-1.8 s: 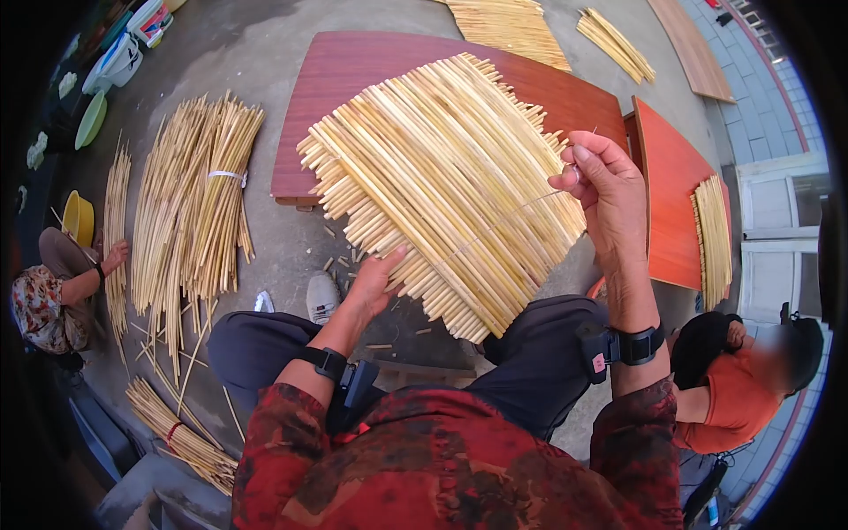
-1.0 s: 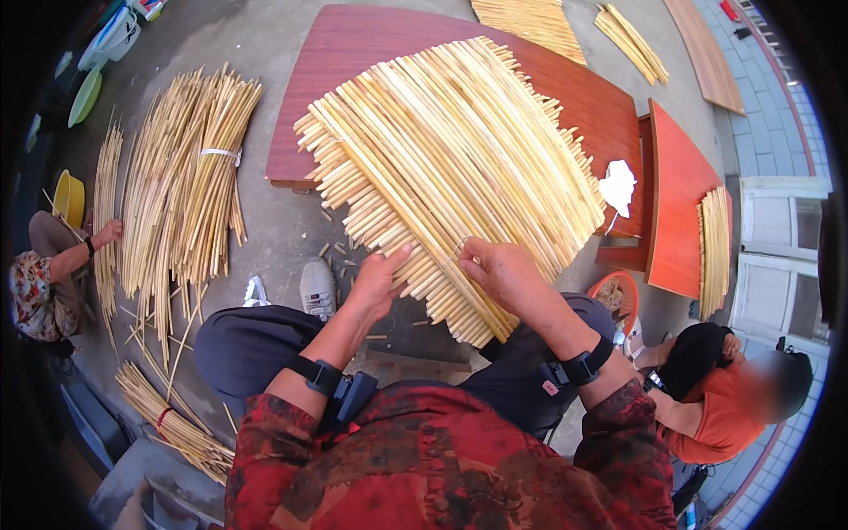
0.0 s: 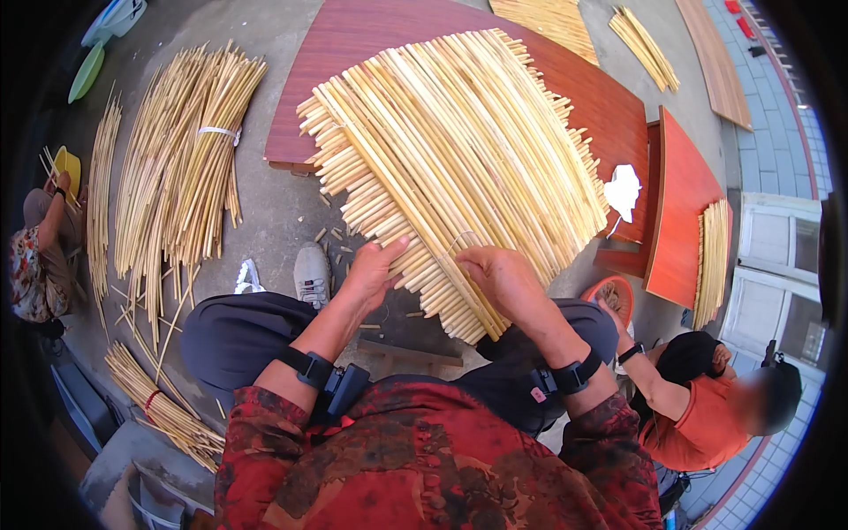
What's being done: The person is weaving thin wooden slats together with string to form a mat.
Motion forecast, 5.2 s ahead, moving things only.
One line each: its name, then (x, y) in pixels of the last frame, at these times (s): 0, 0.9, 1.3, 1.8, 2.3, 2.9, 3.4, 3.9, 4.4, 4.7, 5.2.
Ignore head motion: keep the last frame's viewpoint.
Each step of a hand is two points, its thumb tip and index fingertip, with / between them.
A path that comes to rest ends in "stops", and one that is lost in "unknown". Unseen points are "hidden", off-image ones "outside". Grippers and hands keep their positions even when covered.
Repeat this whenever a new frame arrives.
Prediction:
left hand: (406, 237)/(410, 237) (408, 238)/(411, 238) (407, 241)/(410, 237) (414, 249)/(413, 241) (418, 248)/(415, 237) (422, 248)/(418, 237) (426, 252)/(419, 242) (421, 251)/(419, 246) stops
right hand: (465, 268)/(464, 261) (465, 263)/(464, 260) (463, 265)/(462, 260) (464, 271)/(462, 269) (458, 273)/(456, 268) (450, 281)/(451, 277) (447, 279)/(447, 273) (461, 275)/(460, 272) (465, 276)/(458, 271) (467, 269)/(458, 260) unknown

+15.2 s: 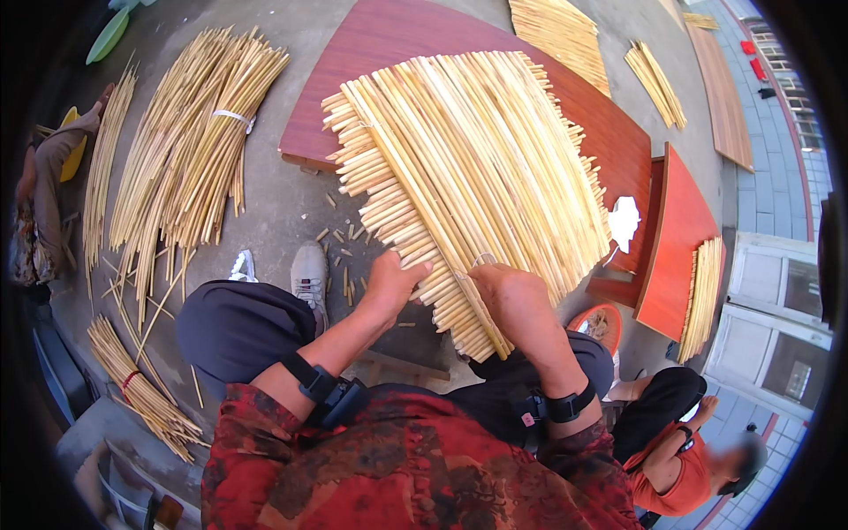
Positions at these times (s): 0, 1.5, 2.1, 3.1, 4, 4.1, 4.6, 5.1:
woven mat of thin wooden slats: (465, 193) (694, 267) (554, 397) (362, 445) (290, 409) (280, 403) (251, 409) (249, 412)
needle with white string: (477, 262) hidden hidden hidden (325, 440) (326, 438) (293, 436) (292, 443)
left hand: (428, 260)/(428, 257) (780, 422)/(796, 368) (608, 491)/(677, 469) (468, 457)/(423, 458) (309, 469)/(288, 425) (297, 466)/(280, 428) (266, 473)/(273, 458) (260, 473)/(269, 471)
right hand: (485, 283)/(480, 278) (771, 375)/(765, 357) (682, 444)/(682, 409) (572, 463)/(534, 445) (347, 435)/(337, 425) (348, 428)/(342, 418) (317, 435)/(319, 428) (322, 441)/(321, 433)

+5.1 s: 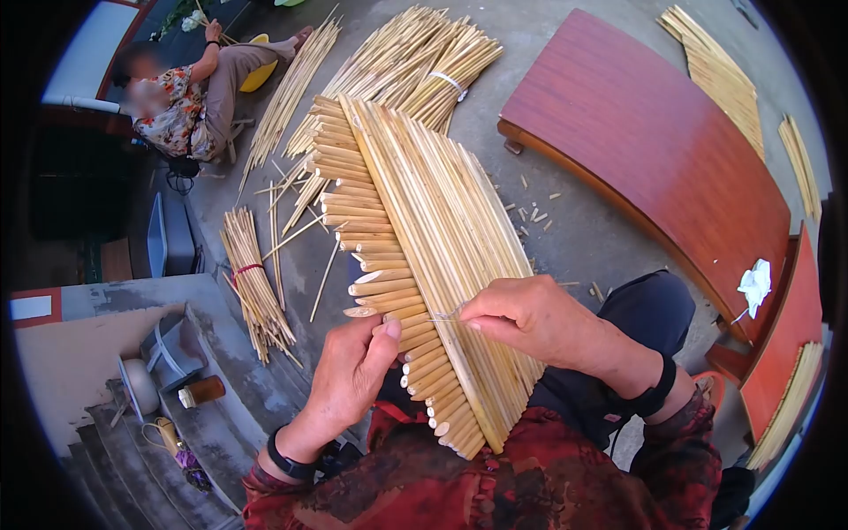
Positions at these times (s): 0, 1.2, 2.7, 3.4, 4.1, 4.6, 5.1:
woven mat of thin wooden slats: (424, 265) (424, 265) (429, 259) (432, 255) (426, 254) (428, 255) (434, 249)
left hand: (397, 323)/(394, 342) (403, 322)/(393, 337) (408, 317)/(407, 331) (412, 318)/(409, 331) (417, 315)/(410, 332) (420, 314)/(414, 333) (432, 307)/(422, 327)
right hand: (479, 322)/(478, 318) (477, 317)/(461, 315) (487, 312)/(492, 305) (497, 317)/(494, 304) (490, 319)/(489, 308) (490, 316)/(489, 308) (469, 318)/(467, 302)

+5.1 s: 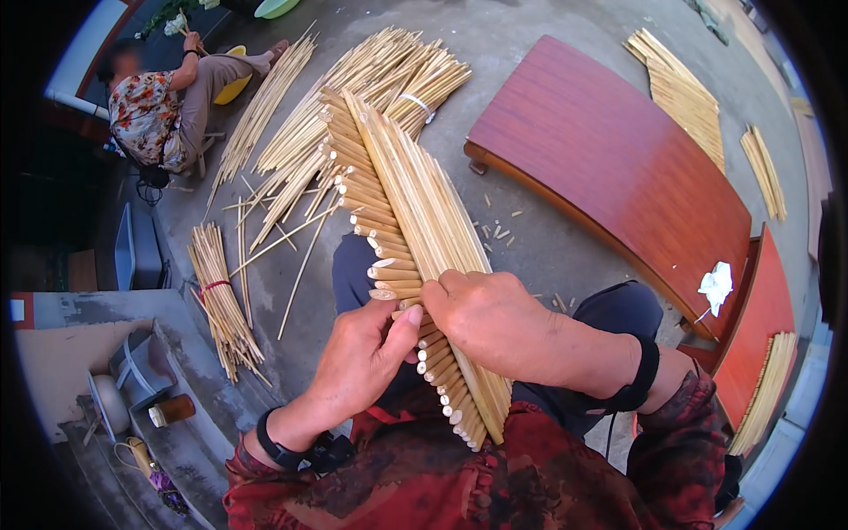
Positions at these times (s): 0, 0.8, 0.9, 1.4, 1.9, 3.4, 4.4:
woven mat of thin wooden slats: (417, 258) (429, 277) (426, 282) (523, 232) (625, 232) (576, 297) (629, 357)
needle with white string: (440, 313) (454, 319) (452, 318) (574, 244) (677, 203) (636, 321) (600, 454)
left hand: (419, 309)/(407, 331) (392, 320)/(436, 273) (400, 320)/(438, 280) (548, 215)/(529, 179) (674, 148)/(615, 125) (627, 242)/(601, 222) (564, 436)/(602, 402)
right hand: (449, 321)/(448, 307) (500, 441)/(499, 373) (497, 450)/(495, 378) (666, 350)/(688, 339) (668, 215)/(684, 218) (676, 346)/(677, 339) (604, 465)/(602, 456)

